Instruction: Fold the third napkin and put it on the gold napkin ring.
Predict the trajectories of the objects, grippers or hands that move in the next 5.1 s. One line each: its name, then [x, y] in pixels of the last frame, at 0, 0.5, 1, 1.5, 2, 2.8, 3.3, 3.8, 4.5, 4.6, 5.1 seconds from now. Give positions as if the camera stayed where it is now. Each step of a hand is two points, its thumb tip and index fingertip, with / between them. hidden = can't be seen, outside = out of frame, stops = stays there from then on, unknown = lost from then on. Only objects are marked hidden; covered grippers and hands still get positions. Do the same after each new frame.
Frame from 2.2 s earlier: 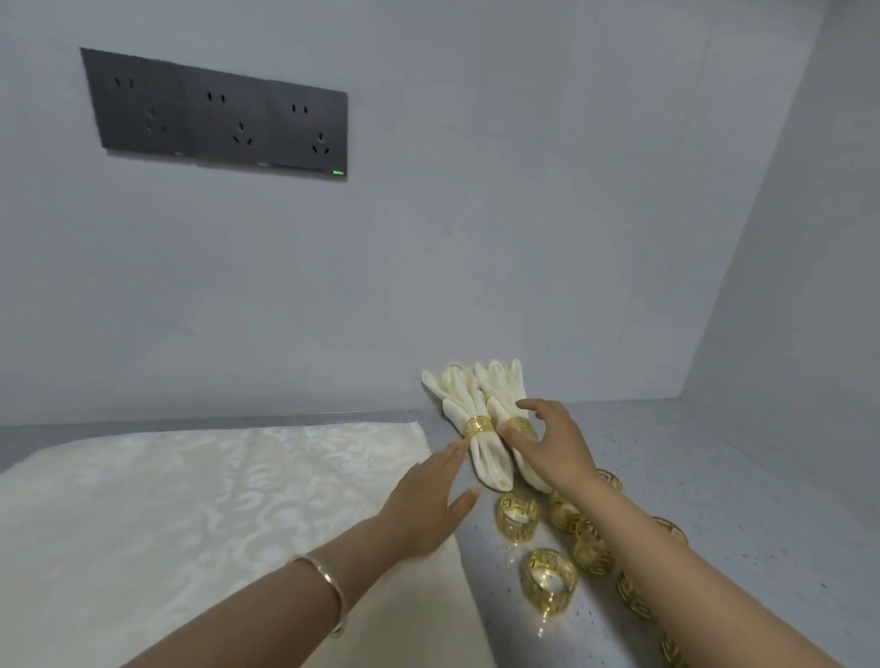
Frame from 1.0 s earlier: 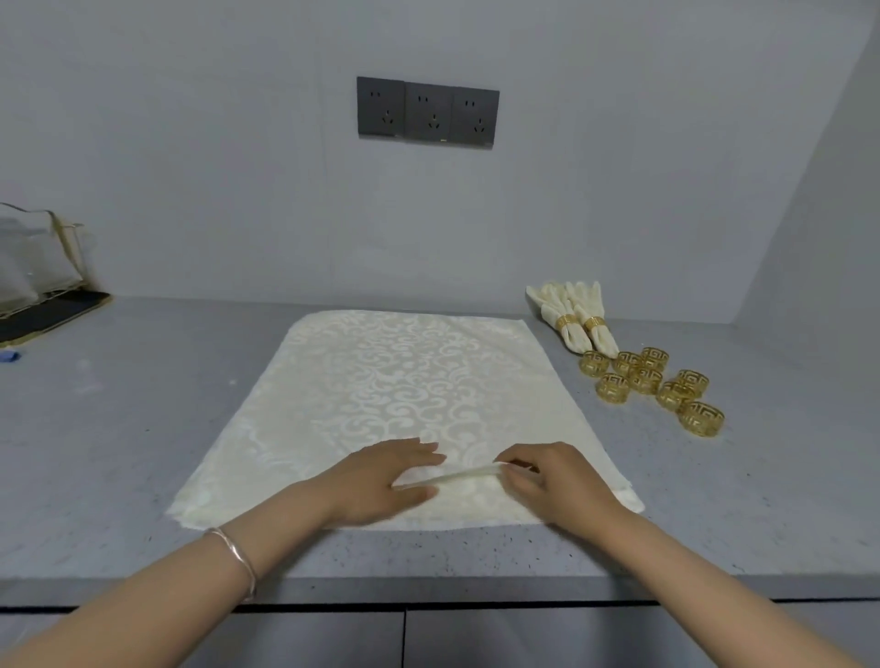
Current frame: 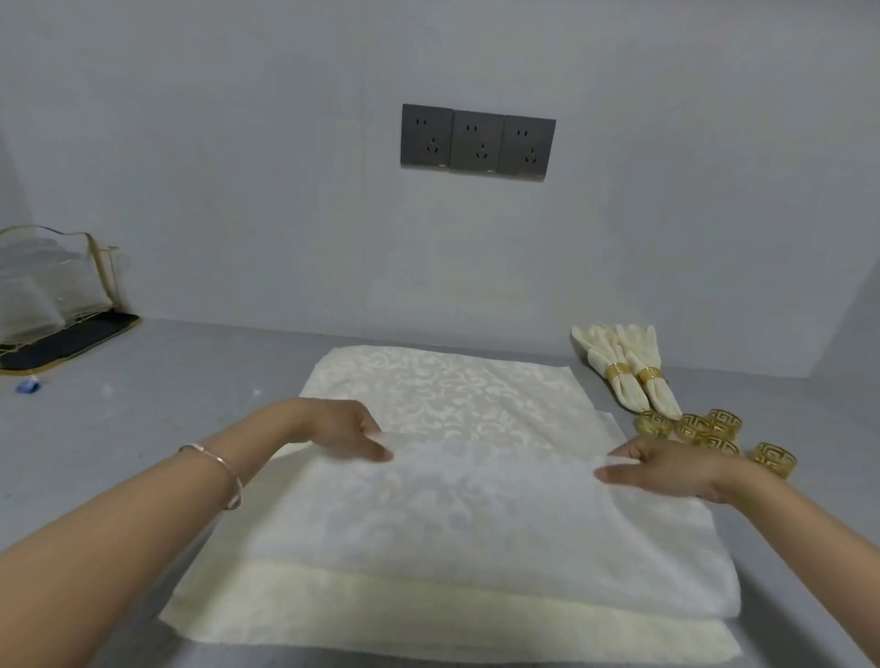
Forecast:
cream patterned cloth napkin: [474, 482] [469, 453] [472, 449] [457, 449] [457, 449] [467, 451] [467, 483] [438, 474] [434, 474] [423, 470] [459, 467]
left hand: [391, 457]/[357, 453] [384, 382]/[383, 385] [385, 388]/[386, 365] [447, 444]/[439, 416] [375, 446]/[359, 412] [385, 483]/[412, 447] [407, 534]/[408, 484] [377, 455]/[365, 421] [345, 419]/[313, 390] [329, 413]/[306, 384] [368, 480]/[371, 442]
right hand: [591, 476]/[603, 486] [570, 412]/[574, 418] [564, 405]/[572, 386] [458, 431]/[456, 421] [556, 471]/[564, 440] [549, 509]/[528, 468] [546, 551]/[529, 509] [426, 415]/[432, 396] [352, 400]/[348, 403] [370, 411]/[360, 412] [462, 497]/[441, 486]

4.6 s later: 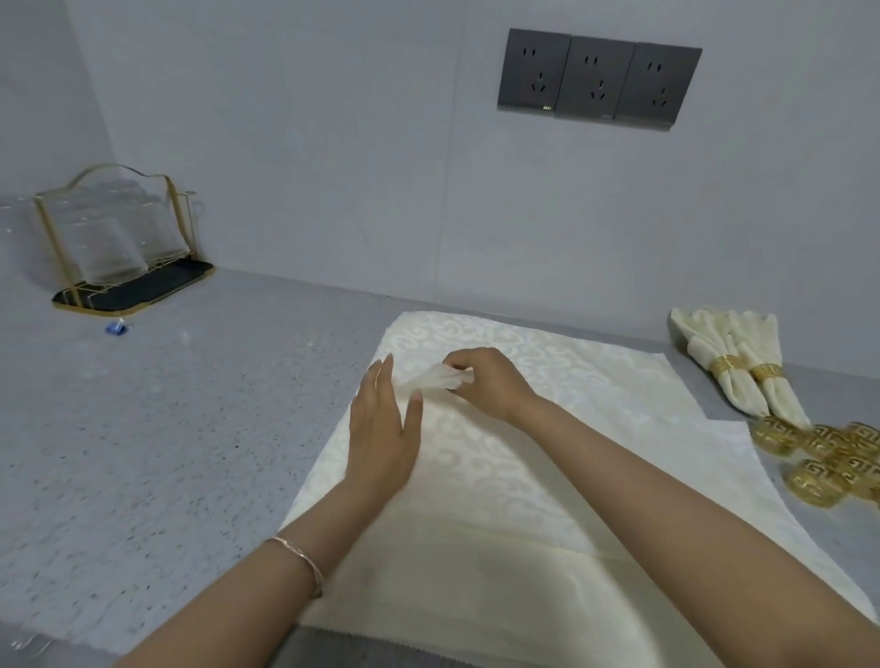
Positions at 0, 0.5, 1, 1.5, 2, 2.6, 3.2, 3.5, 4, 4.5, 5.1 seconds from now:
cream patterned cloth napkin: [516, 461] [577, 472] [615, 494] [615, 494] [615, 494] [615, 494] [650, 495] [640, 489] [628, 494] [608, 491] [608, 491]
left hand: [413, 388]/[387, 352] [453, 464]/[453, 422] [462, 468]/[463, 422] [493, 449]/[488, 410] [501, 457]/[489, 408] [601, 480]/[547, 419] [574, 468]/[544, 419] [568, 461]/[543, 418] [581, 471]/[576, 432] stops
right hand: [452, 387]/[442, 387] [561, 498]/[535, 482] [553, 557]/[535, 515] [512, 435]/[498, 411] [531, 417]/[535, 387] [636, 432]/[650, 405] [728, 426]/[736, 431] [626, 504]/[607, 504] [627, 544]/[591, 553] [597, 439]/[591, 406] [745, 557]/[741, 503]

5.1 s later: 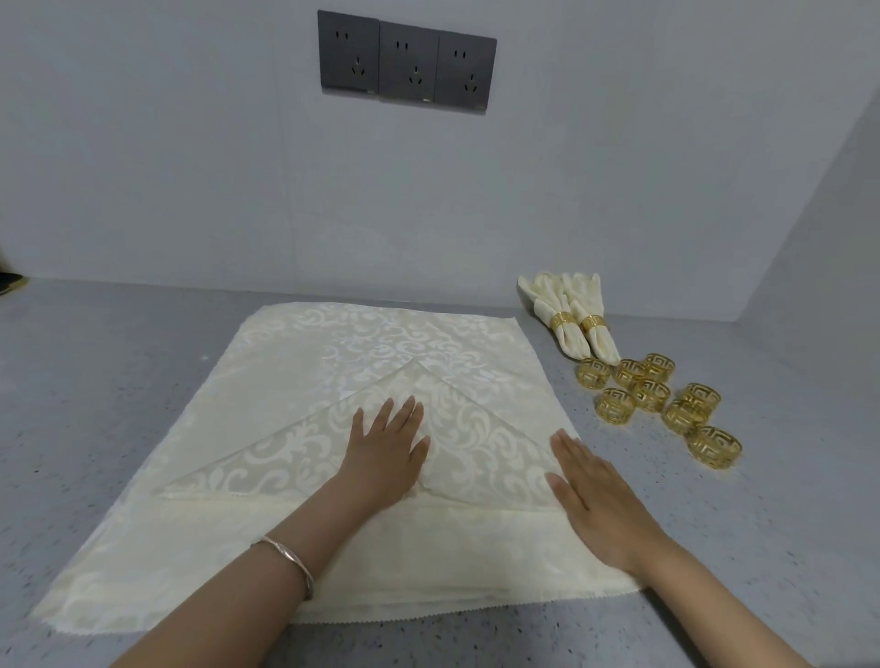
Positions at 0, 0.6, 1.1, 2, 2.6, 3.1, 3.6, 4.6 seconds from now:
cream patterned cloth napkin: [433, 441] [433, 441] [410, 433] [406, 417] [415, 420] [415, 420] [415, 420] [432, 413]
left hand: [424, 434]/[417, 397] [437, 478]/[430, 451] [446, 494]/[426, 481] [434, 468]/[422, 433] [433, 479]/[435, 425] [428, 476]/[427, 428] [391, 438]/[417, 431] [384, 419]/[337, 427]
right hand: [551, 475]/[553, 431] [486, 522]/[475, 462] [567, 428]/[567, 426] [423, 378]/[434, 371] [460, 494]/[438, 449] [486, 445]/[478, 409] [410, 503]/[406, 509] [482, 481]/[494, 486]

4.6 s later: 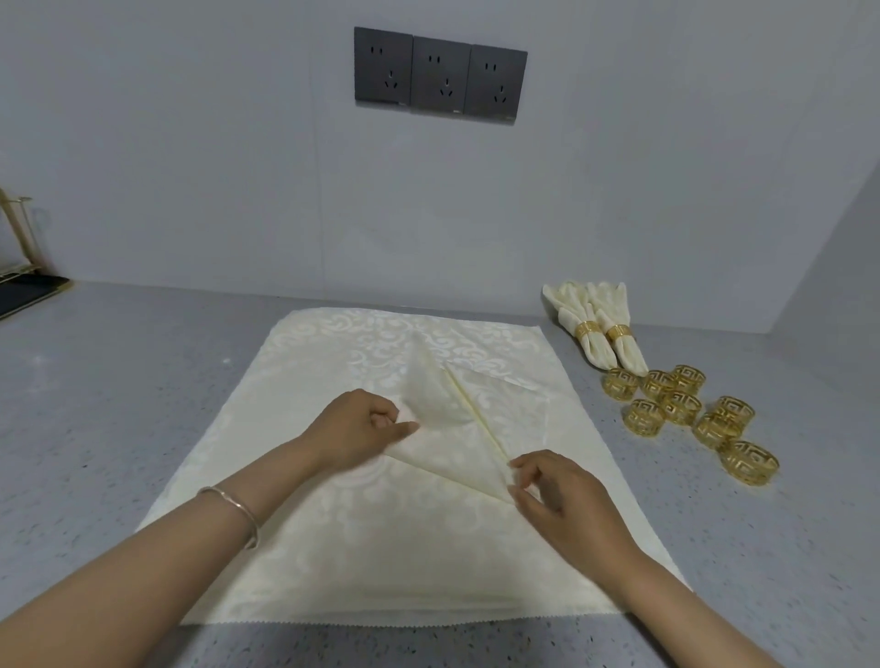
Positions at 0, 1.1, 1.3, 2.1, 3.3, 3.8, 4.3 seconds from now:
cream patterned cloth napkin: [461, 420] [484, 448] [484, 448] [464, 433] [471, 434] stops
left hand: [413, 424]/[368, 431] [452, 410]/[414, 368] [471, 451]/[426, 400] [464, 456]/[442, 412] [477, 461]/[478, 424] [462, 460]/[476, 429] [440, 385]/[435, 388]
right hand: [511, 489]/[524, 495] [533, 414]/[541, 408] [516, 401]/[527, 391] [470, 448]/[450, 418] [529, 449]/[529, 451] [511, 438]/[529, 448] [506, 437]/[524, 433]

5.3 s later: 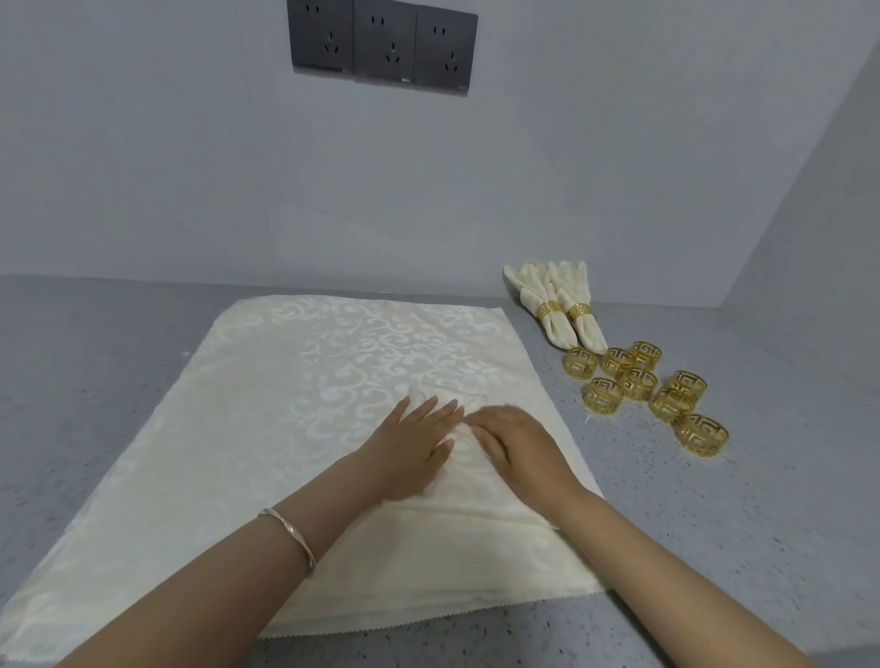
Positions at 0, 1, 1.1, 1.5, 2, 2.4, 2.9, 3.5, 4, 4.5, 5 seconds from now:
cream patterned cloth napkin: [465, 461] [451, 454] [451, 451] [455, 440] [462, 444] [457, 435] [465, 418] [470, 458] [458, 442] [475, 440] [501, 435]
left hand: [448, 436]/[462, 401] [402, 503]/[430, 448] [417, 478]/[419, 443] [430, 423]/[412, 436] [431, 422]/[467, 412] [423, 422]/[467, 417] [457, 455]/[463, 369] [464, 500]/[469, 428] [436, 447]/[428, 439] [454, 412]/[429, 398] [491, 445]/[501, 409]
right hand: [475, 426]/[464, 415] [489, 519]/[508, 510] [487, 509]/[513, 510] [491, 473]/[492, 452] [487, 467]/[469, 427] [499, 524]/[478, 462] [469, 429]/[457, 432] [495, 461]/[493, 430] [494, 471]/[487, 476] [490, 458]/[512, 451] [518, 428]/[536, 442]

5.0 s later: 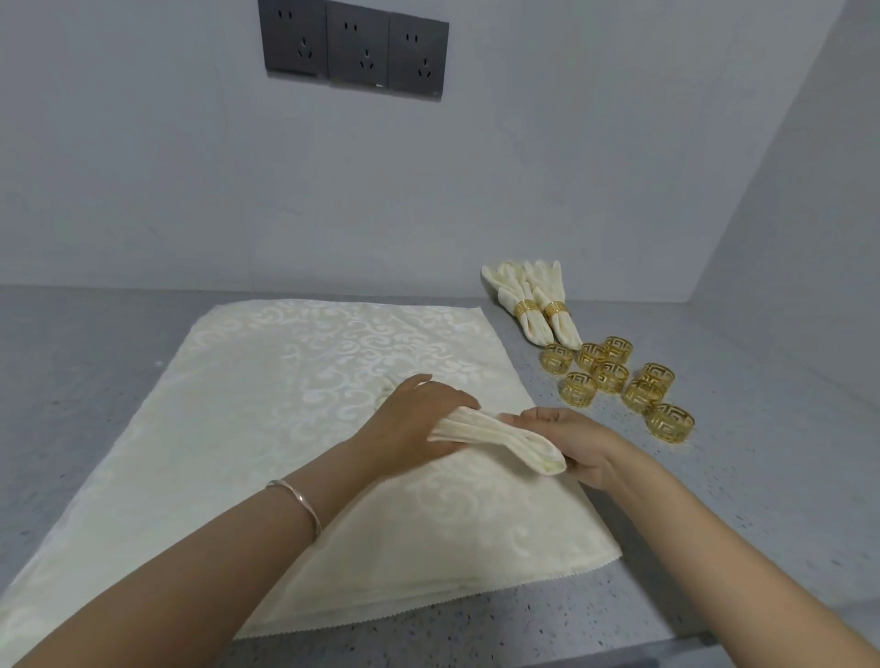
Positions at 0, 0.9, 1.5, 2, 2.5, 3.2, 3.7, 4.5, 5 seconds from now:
cream patterned cloth napkin: [481, 430] [466, 386] [452, 416] [482, 420] [488, 408] [492, 357] [566, 284] [581, 308] [588, 303]
gold napkin ring: [577, 388] [561, 377] [471, 421] [464, 415] [488, 400] [493, 353] [570, 274] [581, 309] [588, 306]
left hand: [472, 440]/[480, 405] [459, 386]/[438, 383] [442, 411]/[445, 398] [472, 436]/[477, 398] [449, 412]/[434, 324] [491, 308]/[476, 331] [550, 249]/[553, 262] [566, 306]/[558, 282] [494, 398]/[484, 364]
right hand: [496, 422]/[514, 435] [555, 365]/[557, 360] [494, 447]/[494, 409] [508, 423]/[509, 419] [489, 434]/[522, 448] [500, 324]/[505, 338] [589, 260]/[582, 271] [573, 306]/[595, 303] [517, 376]/[515, 358]

